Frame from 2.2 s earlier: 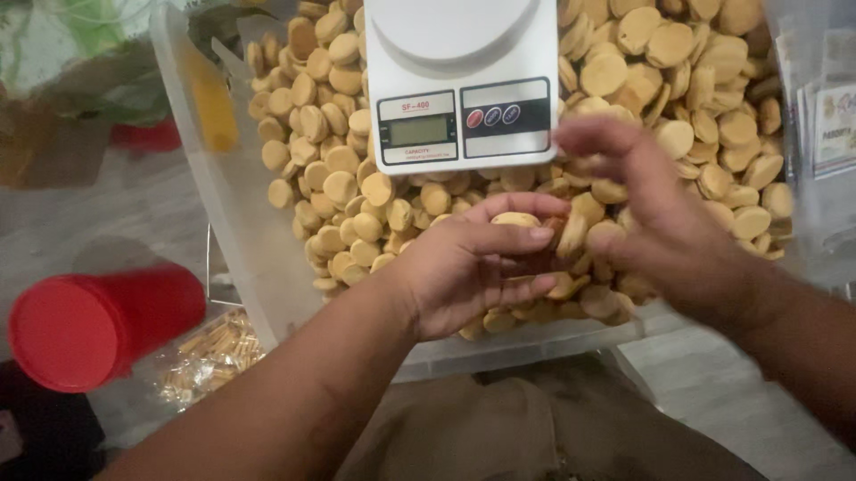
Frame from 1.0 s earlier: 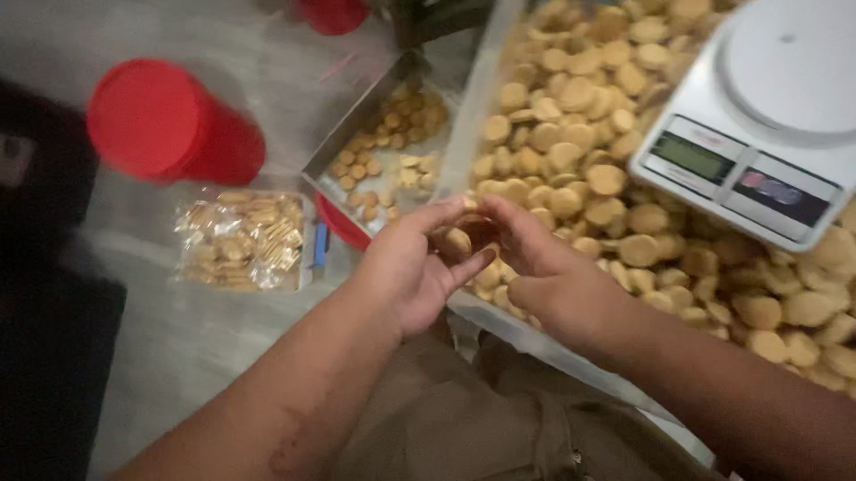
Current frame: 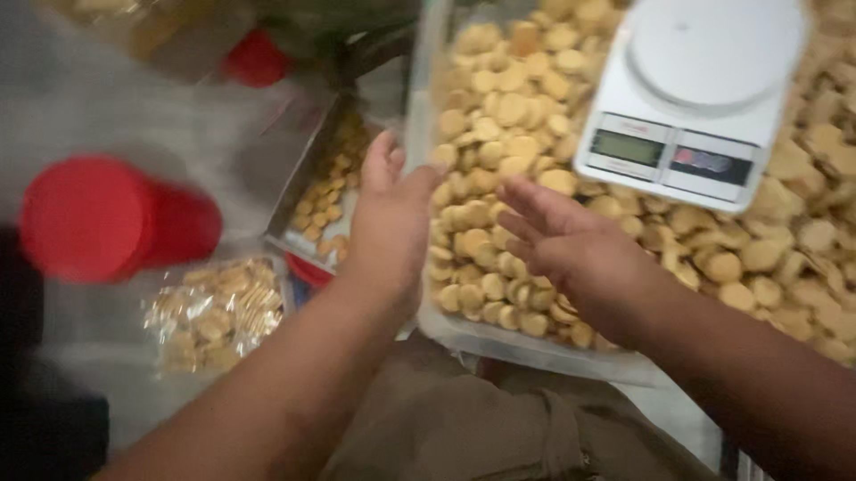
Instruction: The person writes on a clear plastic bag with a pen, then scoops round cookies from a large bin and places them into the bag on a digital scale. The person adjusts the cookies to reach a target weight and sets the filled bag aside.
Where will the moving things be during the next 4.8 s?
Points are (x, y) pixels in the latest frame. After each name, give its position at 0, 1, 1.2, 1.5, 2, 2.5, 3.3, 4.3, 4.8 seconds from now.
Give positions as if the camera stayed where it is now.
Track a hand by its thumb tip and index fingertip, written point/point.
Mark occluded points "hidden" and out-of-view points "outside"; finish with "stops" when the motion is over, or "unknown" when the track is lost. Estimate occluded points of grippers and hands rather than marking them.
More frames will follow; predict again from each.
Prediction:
clear plastic bag with printed label: hidden outside outside outside (772, 285) (694, 269) outside outside outside
left hand: (436, 161)/(389, 135) (686, 277)/(644, 260) (667, 273)/(637, 261) (651, 261)/(638, 258) (643, 204)/(640, 255) (565, 191)/(575, 201) (769, 284)/(842, 272) (817, 248)/(795, 233) (797, 234)/(804, 215)
right hand: (539, 271)/(515, 183) (855, 298)/outside outside outside (775, 338)/(773, 333) (759, 344)/(756, 327) (740, 326)/(738, 265) (766, 278)/(706, 281) (779, 238)/(705, 291)

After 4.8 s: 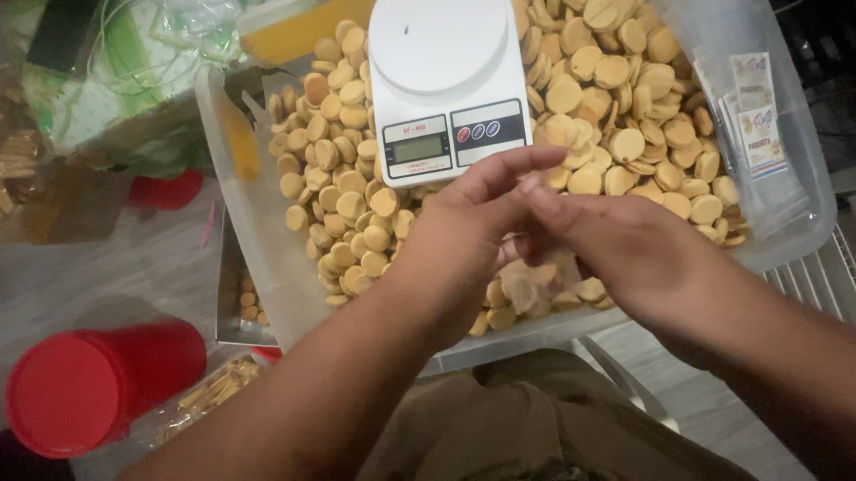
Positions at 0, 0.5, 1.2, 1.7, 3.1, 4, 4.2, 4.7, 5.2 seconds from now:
clear plastic bag with printed label: (538, 278) (553, 261) (614, 180) (573, 233) (603, 300) (649, 263) (650, 265) (671, 247) (684, 261)
left hand: (536, 191)/(553, 163) (556, 220)/(550, 207) (542, 263)/(571, 173) (680, 338)/(752, 210) (437, 175)/(398, 113) (440, 90)/(406, 41) (400, 41)/(364, 77) (440, 111)/(377, 70) (458, 210)/(463, 136)
right hand: (540, 193)/(532, 252) (562, 257)/(542, 236) (576, 259)/(571, 266) (533, 257)/(539, 235) (534, 238)/(488, 263) (579, 162)/(527, 210) (575, 172)/(528, 216) (601, 151)/(551, 197) (623, 171)/(570, 213)

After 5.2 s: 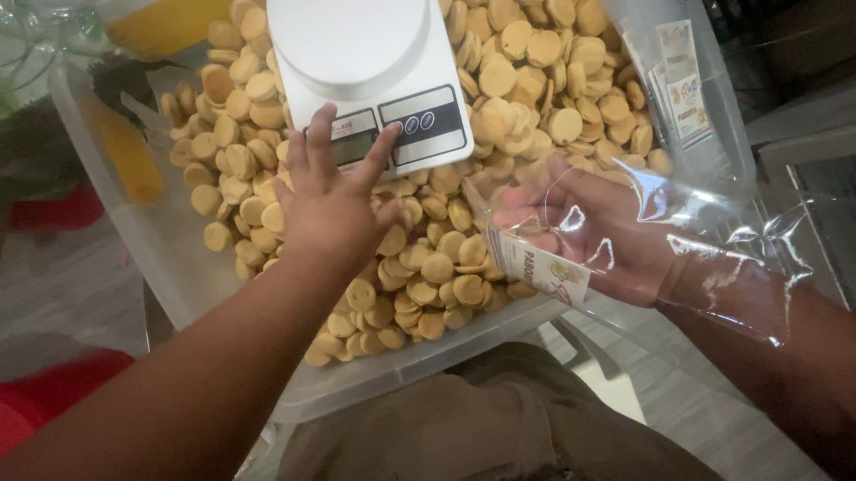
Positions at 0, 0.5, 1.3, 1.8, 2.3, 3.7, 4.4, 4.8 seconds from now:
clear plastic bag with printed label: (629, 247) (623, 260) (556, 285) (506, 303) (436, 288) (489, 297) (507, 254) (510, 259)
left hand: (401, 213)/(396, 133) (416, 219)/(397, 137) (632, 332)/(655, 271) (472, 271)/(464, 240) (372, 226)/(395, 230) (505, 216)/(498, 201) (447, 294)/(474, 164) (427, 278)/(460, 197)
right hand: (563, 161)/(515, 207) (546, 182)/(511, 212) (453, 292)/(438, 273) (514, 255)/(488, 241) (511, 177)/(562, 86) (606, 193)/(560, 175) (582, 257)/(614, 187) (582, 223)/(591, 176)

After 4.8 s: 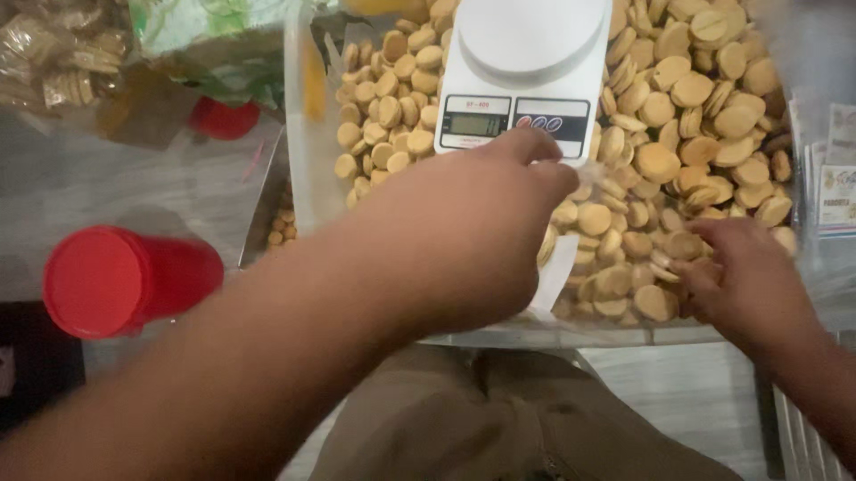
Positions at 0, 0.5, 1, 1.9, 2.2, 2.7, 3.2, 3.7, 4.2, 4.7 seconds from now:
clear plastic bag with printed label: (582, 254) (545, 247) (542, 249) (495, 251) (491, 248) (550, 253) (557, 257) (511, 237) (435, 238) (412, 237)
left hand: (497, 242)/(554, 183) (519, 218)/(567, 187) (545, 215)/(597, 168) (249, 202)/(245, 205) (446, 166)/(419, 97) (525, 164)/(535, 154) (541, 187)/(547, 187) (229, 190)/(211, 171) (280, 284)/(267, 234) (290, 287)/(275, 223)
right hand: (667, 275)/(696, 232) (657, 256)/(658, 229) (681, 236)/(701, 192) (601, 214)/(608, 201) (580, 202)/(597, 193) (589, 188)/(599, 199) (609, 182)/(609, 187) (584, 181)/(605, 194) (623, 150)/(643, 171) (657, 150)/(675, 167)

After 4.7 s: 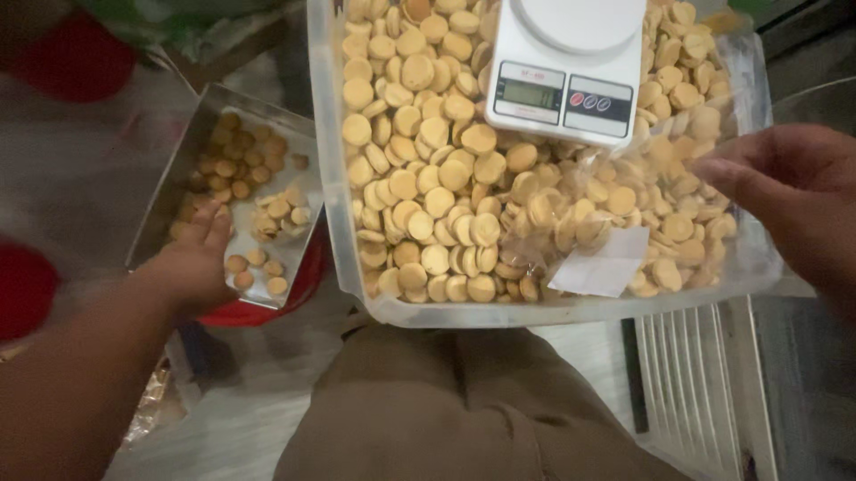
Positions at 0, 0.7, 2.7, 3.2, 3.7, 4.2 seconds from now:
clear plastic bag with printed label: (602, 214) (570, 212) (758, 88) (788, 99) stops
plain clear plastic bag with cookies: (257, 270) (268, 257) (637, 222) (551, 225) (625, 217) (701, 241)
left hand: (240, 289)/(221, 211) (269, 273)/(261, 223) (547, 257)/(547, 246) (454, 242)/(488, 203) (555, 235)/(579, 149) (660, 250)/(685, 175)
right hand: (708, 163)/(709, 180) (765, 173)/(773, 190) (756, 171)/(741, 168) (705, 227)/(698, 216) (580, 284)/(634, 223) (594, 282)/(604, 229)

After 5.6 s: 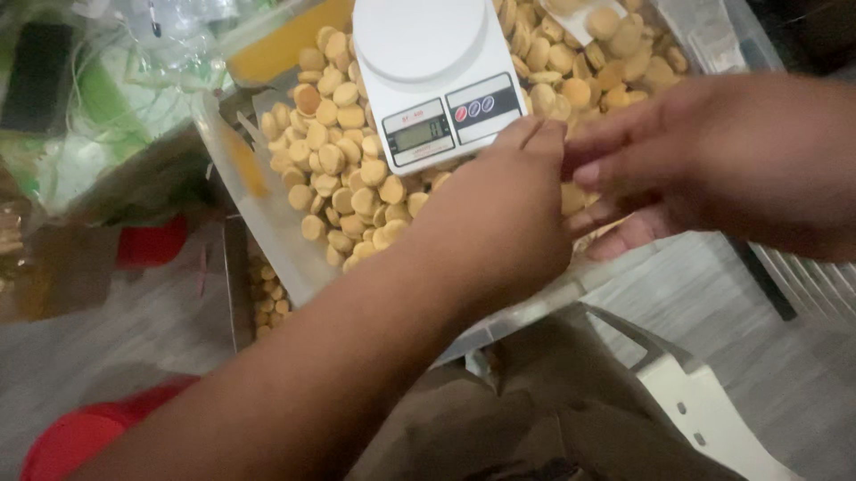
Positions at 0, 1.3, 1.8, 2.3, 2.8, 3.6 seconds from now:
plain clear plastic bag with cookies: (578, 220) (545, 238) (505, 262) (493, 248) (502, 263) (543, 232)
large handful of round cookies: hidden hidden (568, 204) (649, 141) (631, 162) hidden
left hand: (550, 214)/(551, 136) (507, 228)/(541, 153) (457, 236)/(502, 190) (463, 185)/(516, 169) (521, 179)/(524, 176) (507, 207)/(501, 167)
right hand: (557, 176)/(538, 165) (556, 280)/(543, 209) (576, 263)/(540, 207) (627, 141)/(607, 133) (604, 179)/(570, 152) (573, 85)/(546, 127)

